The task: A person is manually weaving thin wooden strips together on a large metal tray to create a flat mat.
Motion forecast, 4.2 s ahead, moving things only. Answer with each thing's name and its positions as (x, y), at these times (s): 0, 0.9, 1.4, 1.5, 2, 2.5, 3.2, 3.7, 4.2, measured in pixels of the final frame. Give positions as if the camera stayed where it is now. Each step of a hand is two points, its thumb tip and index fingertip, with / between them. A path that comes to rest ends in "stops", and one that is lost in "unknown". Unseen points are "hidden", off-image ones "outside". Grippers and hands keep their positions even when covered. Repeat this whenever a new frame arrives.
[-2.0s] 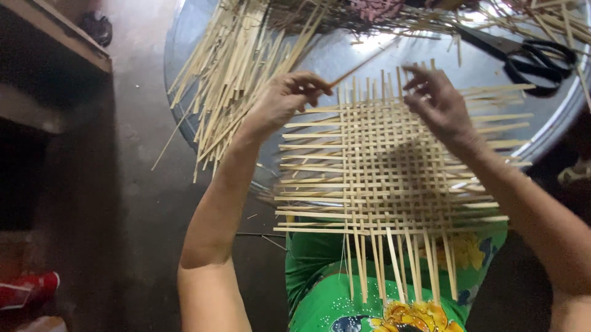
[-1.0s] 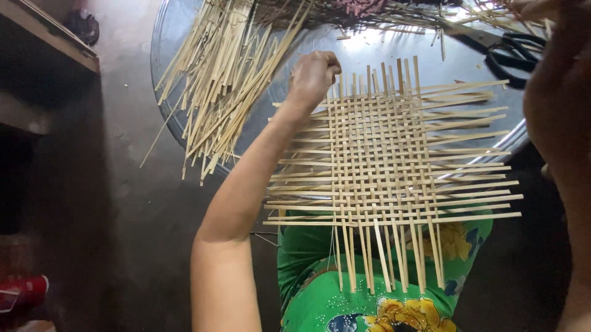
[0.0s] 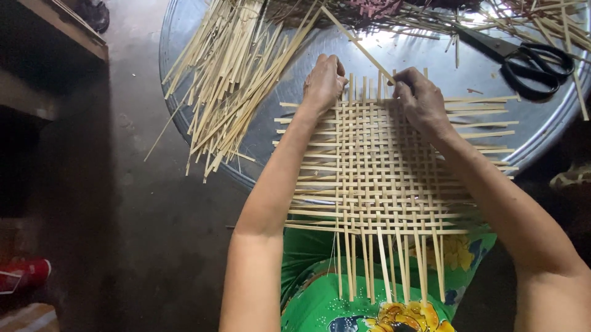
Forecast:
single thin bamboo strip: (392, 81) (398, 79) (407, 92) (408, 90) (426, 84) (418, 78) (417, 74) (361, 65) (354, 61)
left hand: (343, 80)/(341, 75) (343, 75)/(352, 62) (344, 72)/(349, 66) (346, 71)/(348, 66) (344, 69)/(352, 63) (372, 78)/(369, 81) (380, 85)/(375, 84) (362, 61)/(360, 67) (356, 58)/(357, 65)
right hand: (399, 83)/(394, 82) (402, 81)/(394, 76) (394, 91)/(387, 86) (398, 90)/(386, 82) (394, 85)/(390, 84) (385, 82)/(388, 81) (379, 73)/(386, 73) (367, 87)/(366, 91) (356, 65)/(361, 71)

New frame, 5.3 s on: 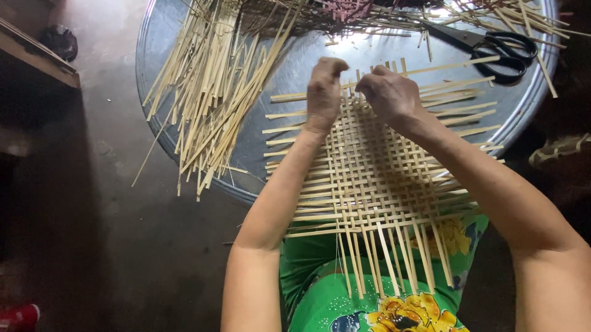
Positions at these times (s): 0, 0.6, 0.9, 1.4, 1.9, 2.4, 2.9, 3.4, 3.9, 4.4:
single thin bamboo strip: (384, 77) (363, 74) (358, 72) (355, 70) (350, 68) (353, 73) (376, 78) (376, 80) (376, 82) (377, 85)
left hand: (336, 72)/(347, 69) (362, 79)/(358, 78) (354, 76)/(352, 78) (353, 74)/(351, 76) (347, 72)/(346, 74) (351, 73)/(348, 78) (333, 78)/(345, 75) (348, 94)/(343, 87) stops
right hand: (363, 85)/(360, 89) (366, 86)/(358, 88) (359, 71)/(358, 81) (352, 77)/(355, 76) (350, 71)/(357, 71) (350, 73)/(357, 74) (361, 92)/(369, 83) (353, 102)/(362, 91) stops

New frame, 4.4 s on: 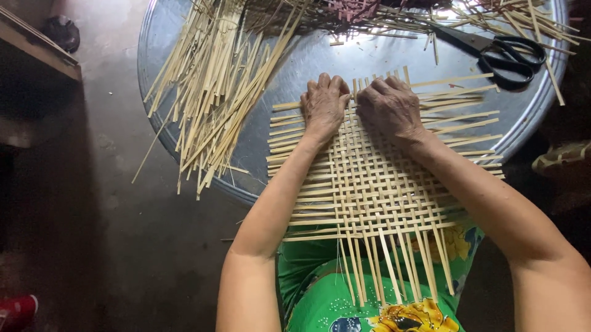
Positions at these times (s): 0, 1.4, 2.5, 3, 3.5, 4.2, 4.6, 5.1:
single thin bamboo strip: (382, 89) (376, 90) (379, 91) (381, 93) (394, 93) stops
left hand: (352, 96)/(344, 92) (352, 94)/(345, 91) (346, 94)/(343, 93) (347, 97)/(346, 95) (363, 94)/(360, 91) (383, 71)/(384, 74) (397, 94)/(400, 85) (405, 95)/(398, 89)
right hand: (360, 104)/(366, 99) (368, 93)/(369, 85) (362, 95)/(364, 93) (361, 97)/(367, 97) (378, 129)/(369, 102) (376, 127)/(382, 97) (378, 125)/(383, 113) (403, 121)/(391, 116)

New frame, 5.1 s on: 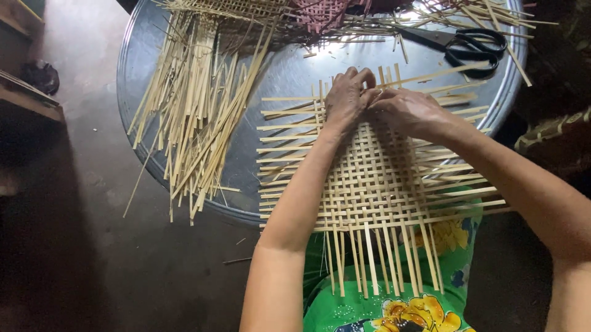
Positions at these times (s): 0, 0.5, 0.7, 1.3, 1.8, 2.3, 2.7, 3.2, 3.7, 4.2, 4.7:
single thin bamboo strip: (371, 89) (372, 88) (367, 78) (364, 80) (364, 80) (363, 77) (363, 76) (363, 78) (362, 79) (374, 89) (373, 91)
left hand: (379, 92)/(372, 87) (372, 76)/(371, 77) (369, 72)/(367, 74) (368, 71)/(365, 74) (367, 69)/(365, 73) (367, 70)/(364, 73) (367, 72)/(364, 73) (366, 70)/(364, 73) (365, 68)/(363, 74) (359, 86)/(363, 76) (385, 94)/(390, 84)
right hand: (381, 117)/(369, 114) (385, 95)/(380, 100) (379, 83)/(366, 82) (373, 81)/(369, 79) (366, 90)/(372, 83) (364, 82)/(360, 83) (363, 82)/(367, 88) (359, 88)/(363, 89) (366, 87)/(366, 83) (382, 84)/(378, 77) (398, 102)/(397, 102)

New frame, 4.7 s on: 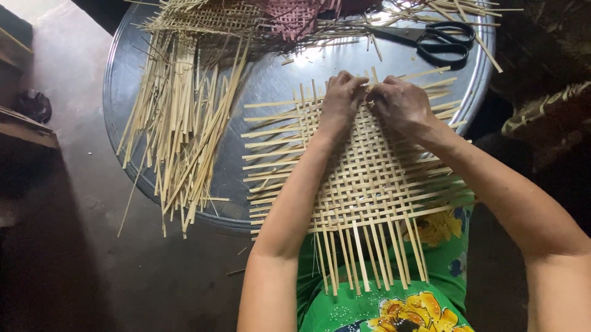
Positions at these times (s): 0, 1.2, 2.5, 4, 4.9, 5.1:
single thin bamboo strip: (351, 91) (356, 83) (353, 79) (361, 89) (357, 90) (355, 91)
left hand: (363, 93)/(367, 83) (364, 79)/(358, 80) (357, 71)/(354, 76) (383, 89)/(382, 83) (375, 75)/(373, 76) (375, 76)/(370, 76)
right hand: (375, 100)/(374, 100) (362, 90)/(369, 89) (357, 78)/(361, 77) (393, 100)/(391, 102) (376, 72)/(377, 75) (376, 73)/(377, 73)

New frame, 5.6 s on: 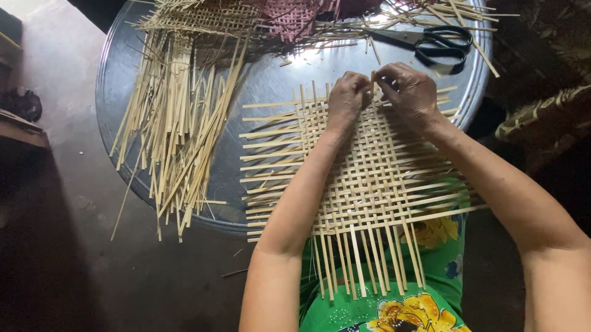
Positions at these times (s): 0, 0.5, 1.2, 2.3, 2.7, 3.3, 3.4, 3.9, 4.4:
left hand: (371, 87)/(370, 86) (333, 85)/(336, 84) (330, 102)/(329, 91) (312, 101)/(318, 96) (316, 103)/(321, 85) (320, 101)/(318, 97) (318, 103)/(318, 100) (314, 104)/(317, 98) (320, 101)/(323, 91)
right hand: (376, 77)/(374, 76) (371, 98)/(365, 89) (352, 110)/(363, 96) (337, 114)/(352, 101) (336, 113)/(348, 95) (336, 113)/(337, 96) (332, 116)/(339, 96) (337, 111)/(338, 94) (375, 81)/(362, 76)

